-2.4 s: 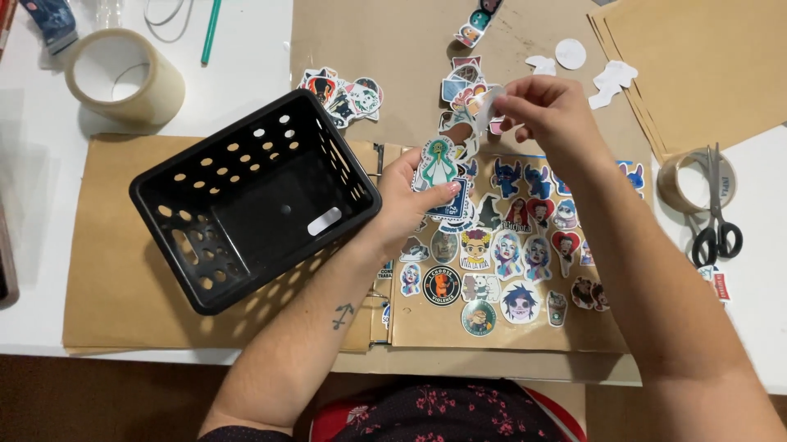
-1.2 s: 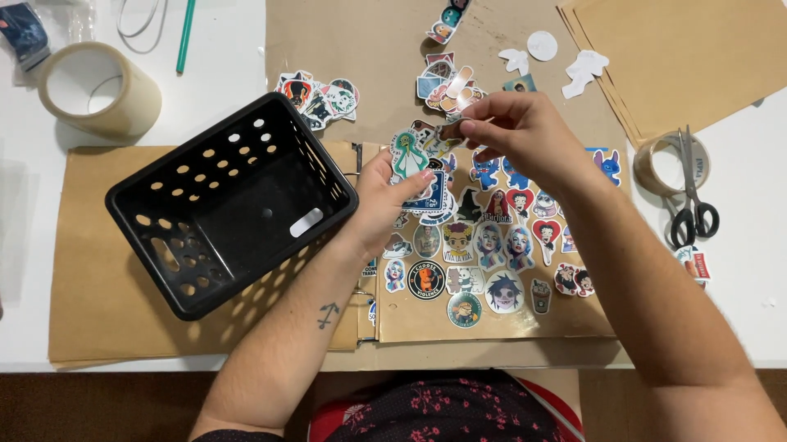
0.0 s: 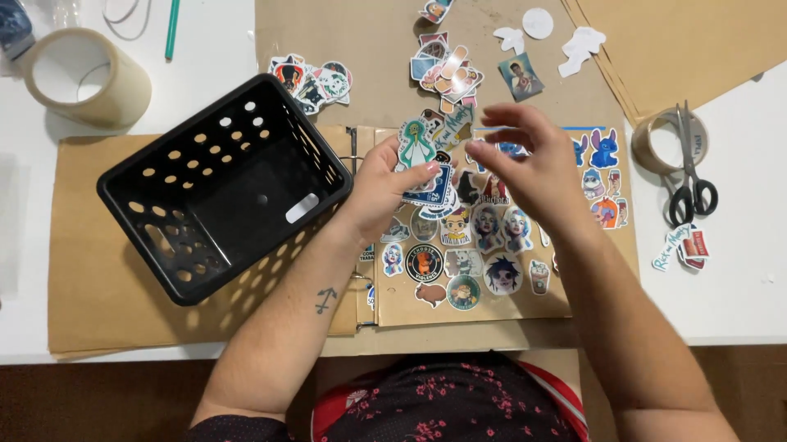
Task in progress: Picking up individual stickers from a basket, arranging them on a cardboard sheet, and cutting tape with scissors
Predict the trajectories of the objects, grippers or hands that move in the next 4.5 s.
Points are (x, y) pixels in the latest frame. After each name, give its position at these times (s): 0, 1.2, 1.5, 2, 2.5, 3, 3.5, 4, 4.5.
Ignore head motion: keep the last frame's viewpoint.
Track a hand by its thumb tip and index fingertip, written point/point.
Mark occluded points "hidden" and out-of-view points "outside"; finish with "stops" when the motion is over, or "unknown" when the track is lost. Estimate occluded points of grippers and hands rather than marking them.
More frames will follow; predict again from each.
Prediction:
bunch of assorted stickers: (428, 174) (424, 175) (427, 182) (424, 183) (423, 180) (425, 188) (431, 190) (420, 186) (422, 185)
Rick and Morty lettering sticker: (453, 126) (471, 144) (464, 155) (459, 165) (462, 151) (470, 167) (480, 171) (472, 164) (468, 164)
small yellow sticker with white back: hidden (483, 161) (510, 142) (551, 114) (588, 89) (559, 93) (570, 97) (582, 102) (582, 102)
rectangular teal portrait sticker: (520, 77) (520, 77) (520, 77) (520, 77) (520, 77) (520, 77) (513, 75) (367, 2) (364, 34)
blue postage stamp sticker: (429, 185) (426, 187) (426, 201) (423, 202) (422, 200) (424, 208) (428, 212) (421, 203) (423, 202)
left hand: (441, 166)/(435, 144) (439, 163)/(432, 144) (446, 173)/(435, 149) (451, 175)/(436, 145) (444, 173)/(433, 144) (449, 183)/(441, 153) (452, 189)/(448, 159) (443, 179)/(433, 152) (445, 173)/(437, 148)
right hand: (462, 151)/(481, 126) (490, 130)/(488, 112) (475, 152)/(486, 117) (484, 165)/(472, 135) (588, 93)/(597, 72) (552, 89)/(549, 70) (540, 98)/(515, 76) (381, 14)/(369, 22) (478, 137)/(466, 119)

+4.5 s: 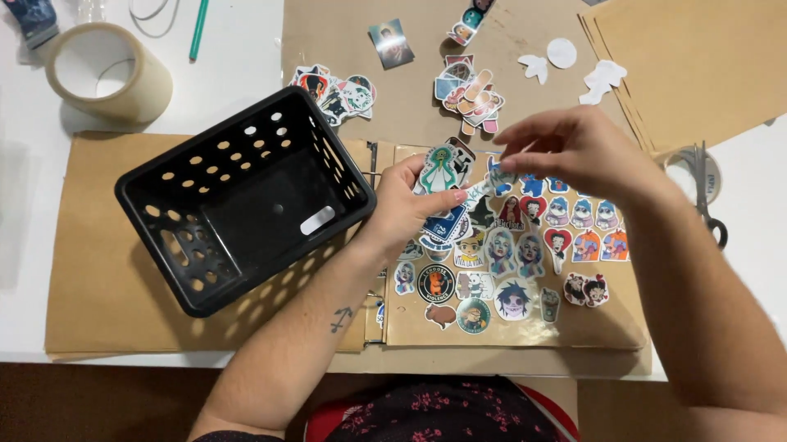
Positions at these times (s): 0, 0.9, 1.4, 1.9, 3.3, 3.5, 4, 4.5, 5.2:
bunch of assorted stickers: (443, 206) (442, 210) (443, 204) (439, 197) (442, 208) (443, 200) (441, 194) stops
Rick and Morty lettering sticker: (487, 187) (471, 105) stops
green and white figure sticker: (439, 171) (438, 172) (477, 151) (564, 279) (561, 110) stops
small tan bandage sticker: hidden hidden (436, 174) (433, 171) (452, 164) (478, 125) (489, 124) (702, 221) (625, 288)
blue postage stamp sticker: (443, 223) (442, 225) (441, 222) (435, 216) (441, 224) (441, 220) (439, 214) (436, 211) (433, 208)
left hand: (468, 197)/(461, 171) (469, 202)/(459, 170) (465, 191)/(462, 170) (460, 185)/(454, 160) (459, 189)/(460, 167) (456, 184)/(459, 172) (448, 179)/(457, 171) stops
right hand: (505, 165)/(493, 145) (443, 168)/(441, 140) (491, 139)/(499, 141) (578, 264)/(578, 254) (458, 146)/(452, 135) (490, 121)/(475, 118) (493, 111)/(498, 112) (715, 226)/(722, 215) (631, 283)/(629, 275)

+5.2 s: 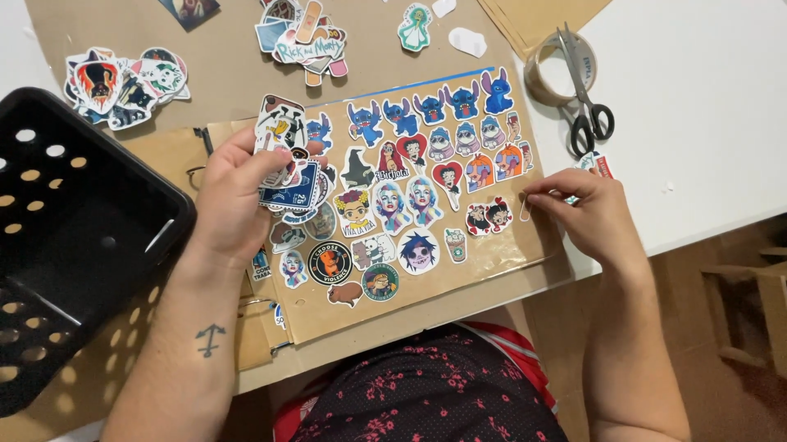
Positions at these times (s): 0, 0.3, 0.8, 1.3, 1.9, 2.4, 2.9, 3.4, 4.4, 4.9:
bunch of assorted stickers: (289, 166) (291, 166) (300, 170) (301, 176) (298, 174) (298, 178) (298, 181) (295, 184) (311, 199) (307, 190)
pink and grey cup sticker: hidden hidden (285, 149) (285, 144) (302, 123) (315, 123) (426, 155) (506, 257) (476, 251) (457, 247)
yellow and purple cartoon sticker: hidden hidden hidden hidden (291, 135) (289, 131) (314, 125) (320, 134) (355, 146) (524, 205)
pink and white sticker: hidden hidden hidden hidden hidden hidden hidden hidden (346, 186) (364, 186)
black and white graphic sticker: hidden hidden hidden hidden hidden hidden (280, 134) (281, 140) (308, 158) (303, 150)
blue postage stamp sticker: (289, 188) (292, 189) (302, 193) (304, 191) (298, 190) (299, 194) (301, 196) (296, 200) (312, 217) (308, 208)
left hand: (293, 154)/(301, 128) (295, 155)/(302, 131) (306, 165)/(306, 131) (315, 167)/(306, 135) (311, 162)/(302, 134) (309, 156)/(301, 134) (308, 159)/(298, 138) (316, 160)/(305, 139) (335, 183)/(332, 149) (321, 162)/(321, 162)
right hand: (531, 198)/(528, 191) (525, 202)/(524, 194) (306, 162)/(308, 126) (297, 129)/(295, 102) (315, 98)/(309, 94) (319, 126)/(321, 110) (421, 173)/(417, 135) (503, 268)/(508, 230) (362, 155)/(368, 141) (524, 212)/(526, 196)

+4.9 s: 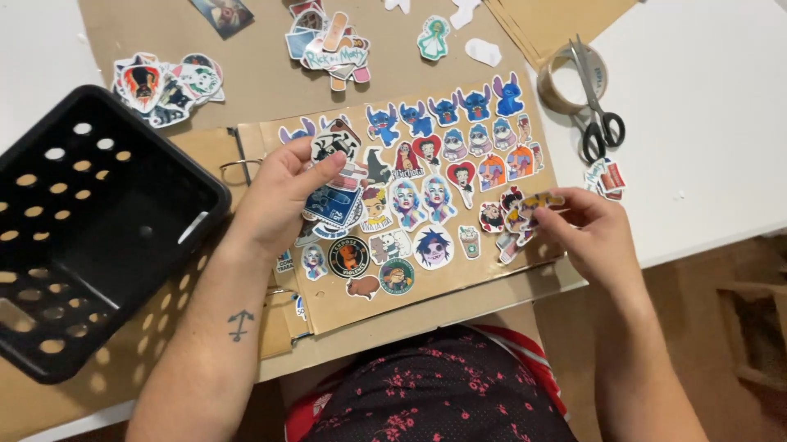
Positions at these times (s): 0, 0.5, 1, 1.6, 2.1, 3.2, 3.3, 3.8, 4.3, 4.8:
pink and white sticker: (395, 179) (414, 180) (432, 180) (476, 218) (509, 245) stops
black and white graphic sticker: (330, 147) (332, 144) (329, 144) (333, 145) (335, 131) (331, 49) (312, 52) (307, 60) stops
square brown capybara sticker: hidden hidden hidden hidden hidden (343, 130) (342, 128) (370, 137) (352, 285) (351, 283)
blue postage stamp sticker: (332, 201) (331, 197) (329, 193) (337, 193) (334, 180) (333, 181) (333, 179) (327, 175) (325, 164) (335, 133)
left hand: (346, 157)/(346, 158) (342, 172)/(345, 143) (338, 159)/(342, 142) (334, 167)/(342, 150) (332, 168)/(334, 151) (333, 152)/(326, 150) (331, 151)/(324, 149) (327, 147)/(330, 136) (316, 177)/(321, 138) (338, 161)/(327, 131)
right hand: (537, 211)/(539, 196) (342, 168)/(353, 130) (413, 191)/(416, 157) (384, 187)/(397, 148) (337, 135)/(342, 115) (335, 36)/(332, 28) (324, 34)/(327, 18) (371, 137)/(369, 125) (346, 284)/(350, 266) (342, 147)/(355, 141)

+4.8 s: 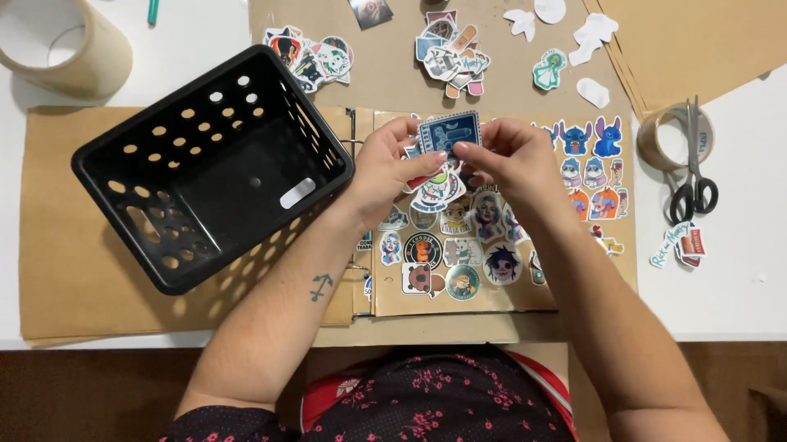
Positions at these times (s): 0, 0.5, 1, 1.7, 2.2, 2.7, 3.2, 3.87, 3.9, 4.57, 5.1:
bunch of assorted stickers: (434, 179) (430, 168) (432, 172) (425, 179) (426, 179) (428, 157) (441, 113) (417, 60) (416, 60) (411, 61) (409, 69)
blue postage stamp sticker: (449, 135) (465, 51) (447, 53) stops
red and blue patterned sticker: hidden (428, 137) (433, 120) (451, 52) stops
round pink and yellow sticker: hidden hidden (429, 142) (432, 134) (441, 120) (466, 124) (471, 111) (471, 49) (470, 49) hidden hidden
round green and black sticker: hidden hidden hidden hidden hidden hidden hidden (411, 47) (411, 47) (427, 47) (468, 36)
left hand: (445, 162)/(439, 132) (437, 153)/(436, 124) (441, 149)/(434, 126) (441, 146)/(441, 138) (439, 137)/(438, 133) (425, 153)/(428, 120) (443, 113)/(438, 82) (402, 57)/(395, 32) (401, 55)/(395, 31) (419, 56)/(399, 32) (413, 62)/(398, 45)
right hand: (452, 150)/(464, 147) (478, 56)/(476, 55) (445, 111)/(451, 112) (461, 44)/(460, 47) (441, 116)/(443, 118) (465, 119)/(468, 124) (465, 108)/(469, 83) (482, 57)/(475, 33) (481, 58)/(474, 36) (436, 40)/(440, 41) (471, 48)/(470, 45)

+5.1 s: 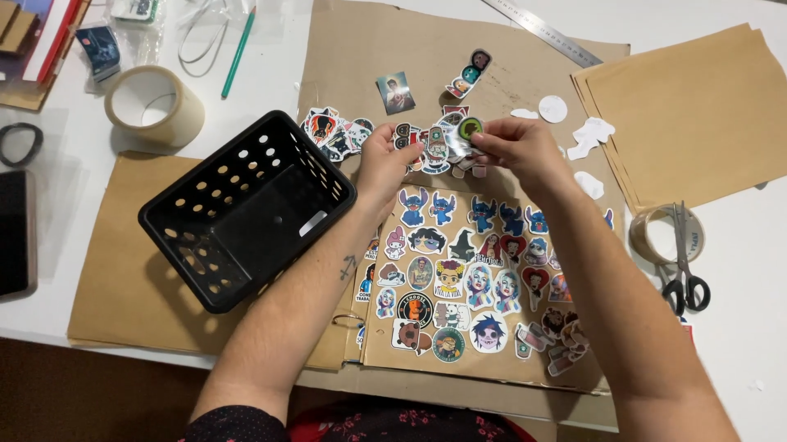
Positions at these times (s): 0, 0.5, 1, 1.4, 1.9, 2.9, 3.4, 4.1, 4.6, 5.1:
bunch of assorted stickers: (421, 147) (432, 164) (446, 190) (445, 205) (449, 217) (426, 181) (432, 183) (438, 169) (442, 170) (499, 265)
round pink and yellow sticker: hidden (516, 319) (646, 392) (618, 376) hidden hidden hidden hidden (466, 147) (466, 147)
round green and black sticker: (470, 129) (494, 294) (611, 362) (588, 344) stops
coffee cup sticker: (437, 142) (448, 159) (462, 189) (462, 208) (470, 225) (474, 150) (439, 131) (428, 134) stops
left hand: (424, 143)/(414, 128) (444, 168)/(430, 150) (458, 198)/(449, 177) (457, 214)/(454, 189) (462, 227)/(460, 197) (435, 181)/(436, 156) (448, 190)/(436, 154) (434, 180)/(426, 145) (435, 192)/(421, 140) (487, 269)/(509, 231)
right hand: (471, 138)/(473, 135) (506, 309)/(514, 321) (626, 371)/(638, 397) (598, 362)/(614, 378) (485, 228)/(500, 227) (489, 138)/(485, 148) (451, 131)/(454, 128) (433, 167)/(444, 150) (425, 180)/(434, 184) (496, 264)/(490, 255)

